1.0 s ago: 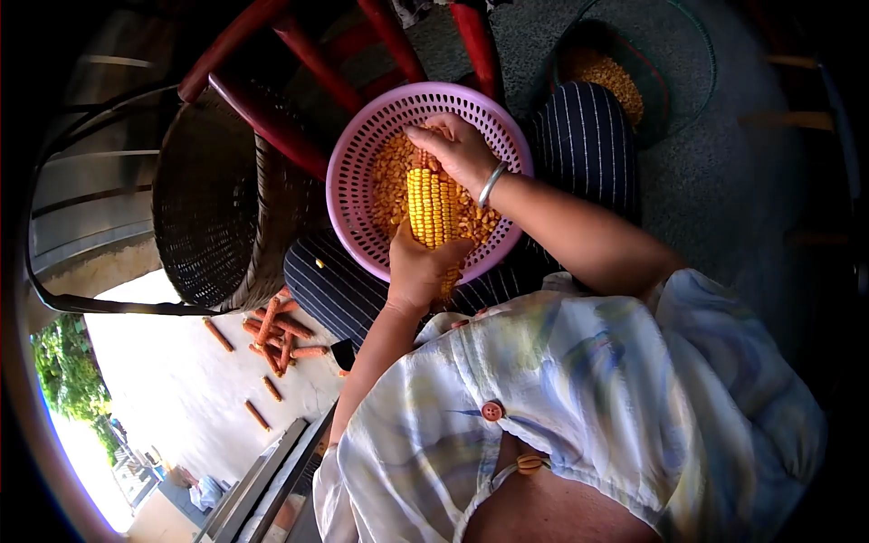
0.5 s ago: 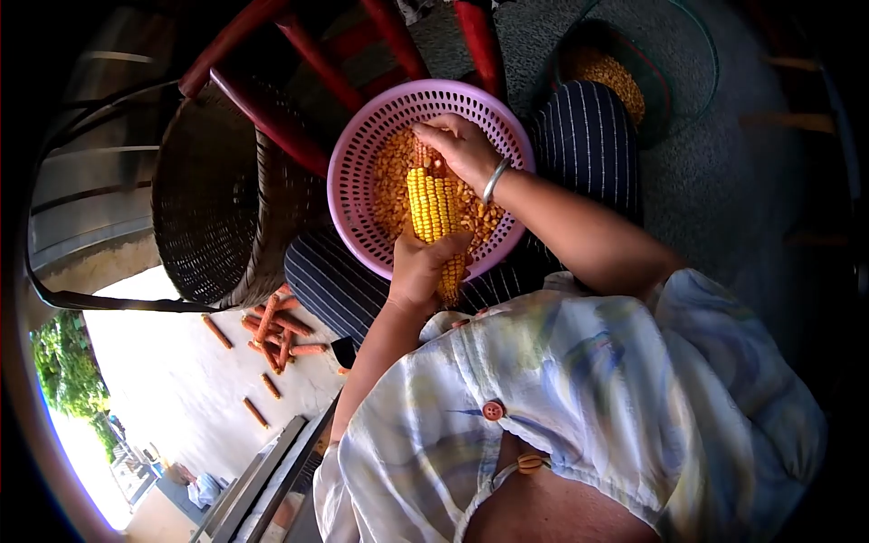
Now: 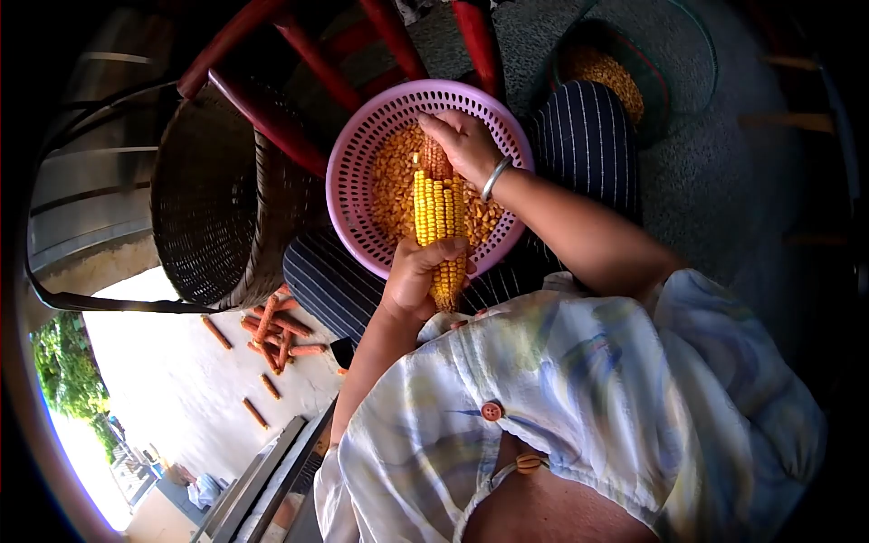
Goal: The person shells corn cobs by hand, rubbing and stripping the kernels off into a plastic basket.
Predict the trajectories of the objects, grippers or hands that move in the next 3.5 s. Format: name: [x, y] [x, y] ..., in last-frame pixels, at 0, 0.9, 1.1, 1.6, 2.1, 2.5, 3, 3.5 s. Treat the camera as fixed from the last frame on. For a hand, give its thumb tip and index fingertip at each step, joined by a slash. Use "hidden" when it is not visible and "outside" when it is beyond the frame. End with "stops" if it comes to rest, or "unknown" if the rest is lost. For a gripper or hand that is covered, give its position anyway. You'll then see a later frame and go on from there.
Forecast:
left hand: [459, 247]/[462, 232] [473, 250]/[455, 230] [477, 254]/[459, 231] [479, 250]/[449, 229] [474, 244]/[430, 222] [455, 244]/[456, 230] [473, 244]/[448, 226] [472, 247]/[429, 226]
right hand: [417, 123]/[436, 144] [407, 138]/[417, 146] [417, 127]/[430, 147] [420, 129]/[431, 142] [412, 138]/[433, 134] [431, 114]/[429, 134] [418, 123]/[432, 137] [421, 132]/[444, 144]

